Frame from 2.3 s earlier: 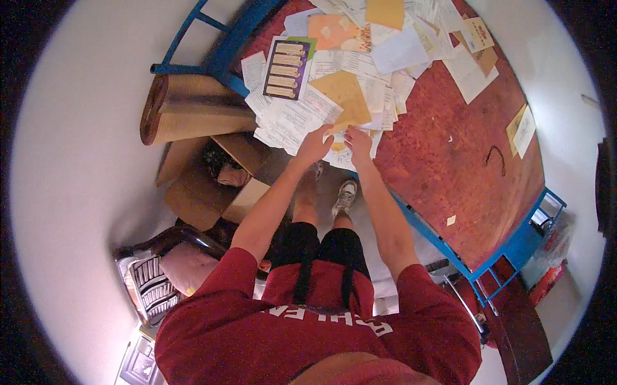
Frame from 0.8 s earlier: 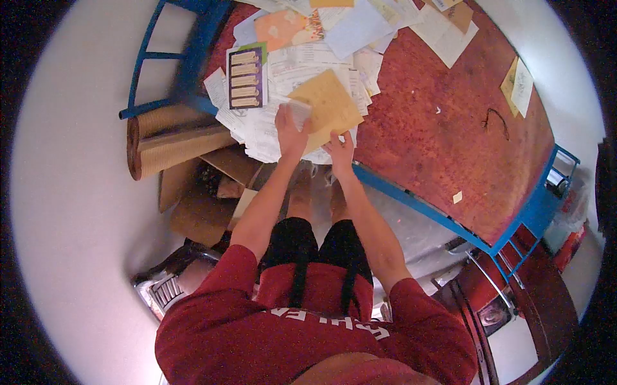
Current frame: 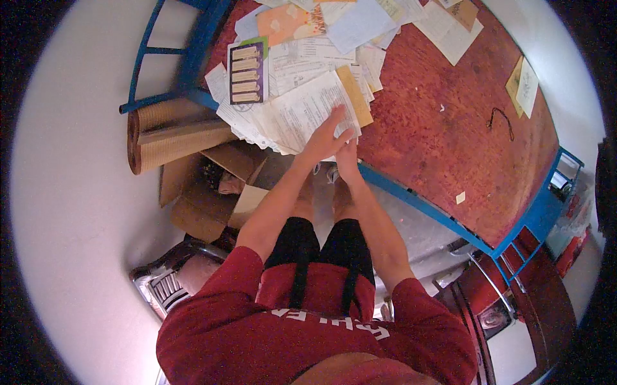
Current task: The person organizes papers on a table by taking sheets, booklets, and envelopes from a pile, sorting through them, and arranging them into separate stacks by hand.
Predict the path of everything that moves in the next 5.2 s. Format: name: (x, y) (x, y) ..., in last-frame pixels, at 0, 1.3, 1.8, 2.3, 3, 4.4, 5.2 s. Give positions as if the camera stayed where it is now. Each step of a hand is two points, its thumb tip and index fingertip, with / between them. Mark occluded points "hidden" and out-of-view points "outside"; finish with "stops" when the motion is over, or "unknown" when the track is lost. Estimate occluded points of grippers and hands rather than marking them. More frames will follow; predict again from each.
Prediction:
yellow-brown booklet: (355, 96) (436, 104) (442, 102) stops
worn printed sheets: (310, 111) (396, 132) (401, 132) (401, 132) (401, 132) (401, 132) (364, 164)
large blank white sheet: hidden (316, 106) (312, 104) (327, 126) (408, 131) (405, 128) (396, 134)
left hand: (351, 133)/(342, 108) (336, 116)/(340, 115) (317, 105)/(321, 109) (321, 168)/(322, 168) (387, 168)/(385, 171) (384, 119)/(378, 118) (387, 135)/(382, 129)
right hand: (335, 139)/(340, 127) (414, 142)/(434, 139) (391, 148)/(395, 143) (375, 146)/(362, 144) (418, 162)/(419, 157) (420, 163)/(422, 164) (405, 167)/(406, 166)

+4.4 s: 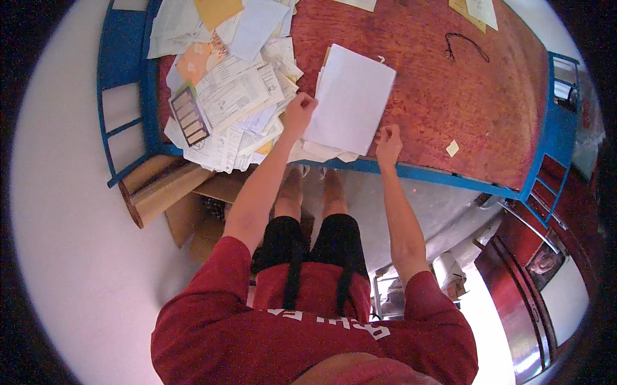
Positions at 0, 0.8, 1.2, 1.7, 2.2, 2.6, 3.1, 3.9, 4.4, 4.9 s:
yellow-brown booklet: (326, 57) (326, 57) (326, 57) (326, 57) (326, 57) (351, 92) (323, 88) stops
worn printed sheets: (320, 151) (315, 156) (336, 114) (345, 122) (399, 81) (426, 62) stops
large blank white sheet: (349, 99) (348, 109) (398, 116) (427, 122) stops
stack of printed papers: (236, 95) (236, 95) (236, 95) (236, 95) (236, 95) (236, 95) (236, 95) (252, 103) (314, 84) (363, 87)
printed sheet with photo: hidden hidden hidden hidden hidden hidden hidden (289, 96) (376, 102) (413, 101)
thin creased white sheet: hidden hidden hidden hidden hidden hidden hidden (263, 149) (337, 145) (382, 147)
left hand: (316, 102)/(311, 104) (321, 117)/(317, 113) (313, 101)/(307, 97) (322, 100)/(323, 101) (335, 85)/(339, 85) (307, 115)/(313, 116) (241, 130)/(248, 126) (236, 145)/(237, 135) (302, 115)/(301, 108) (342, 98)/(336, 102)
right hand: (382, 128)/(386, 128) (367, 139)/(369, 138) (413, 146)/(417, 145) (374, 141)/(377, 133) (405, 108)/(404, 111) (360, 114)/(356, 114) (278, 113)/(275, 111) (282, 115)/(288, 111) (364, 117)/(363, 116) (404, 131)/(399, 131)

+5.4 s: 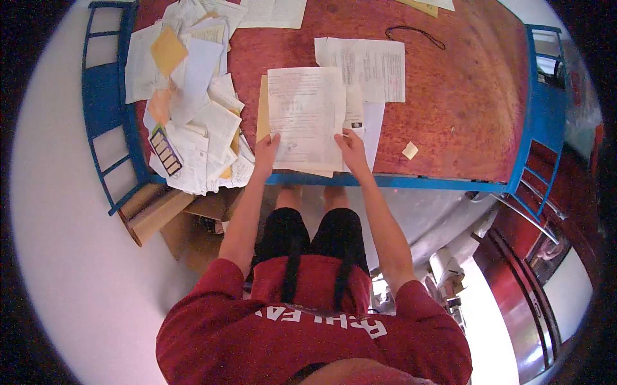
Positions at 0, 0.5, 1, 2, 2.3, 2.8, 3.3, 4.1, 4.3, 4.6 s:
stack of printed papers: (306, 119) (332, 108) (439, 126) (446, 126) (453, 131) (456, 135) (456, 148) (450, 128) (455, 127) (455, 127)
left hand: (278, 134)/(281, 137) (336, 144)/(322, 121) (430, 148)/(432, 132) (414, 144)/(412, 127) (409, 139)/(406, 124) (417, 133)/(410, 129) (379, 114)/(373, 107) (386, 117)/(384, 113) (368, 105)/(371, 103) (376, 96)/(382, 95)
right hand: (335, 137)/(337, 134) (337, 142)/(340, 145) (426, 148)/(423, 147) (442, 149)/(440, 146) (453, 156)/(454, 152) (449, 156)/(446, 152) (455, 162)/(455, 160) (447, 138)/(455, 134) (421, 122)/(424, 117) (410, 113)/(410, 109)

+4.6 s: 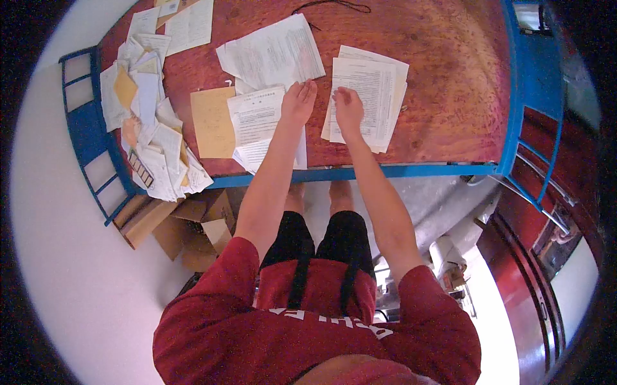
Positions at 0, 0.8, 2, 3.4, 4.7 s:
worn printed sheets: (273, 56) (260, 55) (317, 69) (377, 102) (364, 104)
left hand: (295, 85)/(306, 82) (288, 84)/(300, 83) (309, 104)/(309, 108) (339, 75)/(335, 73) (346, 94)/(357, 76)
right hand: (338, 94)/(340, 90) (312, 73)/(317, 71) (328, 102)/(332, 102) (346, 157)/(347, 154) (362, 101)/(362, 83)

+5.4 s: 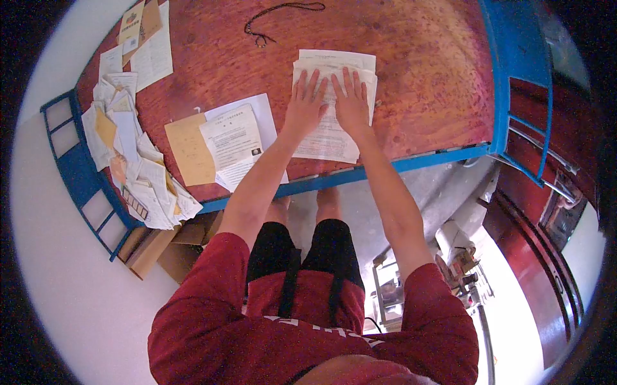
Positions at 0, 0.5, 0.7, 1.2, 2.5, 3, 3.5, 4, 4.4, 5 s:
printed sheet with photo: (231, 139) (231, 139) (231, 139) (237, 151) (342, 113) (341, 103) (351, 64) stops
thin creased white sheet: (232, 175) (232, 175) (232, 175) (232, 175) (232, 175) (232, 175) (232, 175) (248, 172) (264, 161) (317, 132)
left hand: (326, 105)/(324, 80) (308, 127)/(304, 105) (269, 154)/(264, 139) (240, 171)/(230, 160) (331, 124)/(336, 99) (327, 113)/(325, 85) (261, 150)/(247, 135) (241, 167)/(226, 161) (264, 169)/(249, 151) (292, 139)/(295, 134)
right hand: (340, 99)/(334, 76) (334, 109)/(330, 88) (296, 127)/(297, 111) (258, 154)/(265, 150) (362, 124)/(364, 124) (351, 131)/(350, 111) (306, 140)/(307, 131) (257, 161)/(264, 150) (281, 143)/(284, 137) (316, 139)/(318, 119)

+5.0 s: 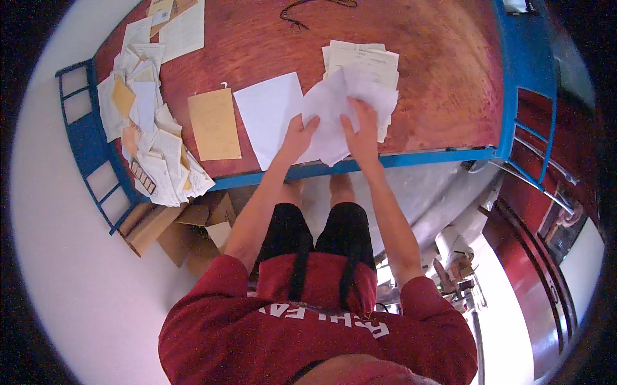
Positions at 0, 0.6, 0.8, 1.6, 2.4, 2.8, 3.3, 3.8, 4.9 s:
thin creased white sheet: (345, 113) (349, 102) (348, 117) (344, 109) (358, 94) stops
left hand: (318, 119)/(321, 116) (321, 124)/(320, 120) (323, 124)/(319, 125) (320, 116)/(318, 120) (363, 117)/(369, 90) (358, 113)/(359, 77) (276, 133)/(259, 125) (255, 150)/(249, 152) (222, 150)/(227, 151)
right hand: (342, 119)/(346, 102) (383, 112)/(375, 116) (380, 108)/(378, 111) (374, 102)/(371, 105) (380, 106)/(398, 102) (368, 116)/(371, 95) (322, 122)/(325, 112) (305, 131)/(311, 122) (241, 141)/(243, 137)

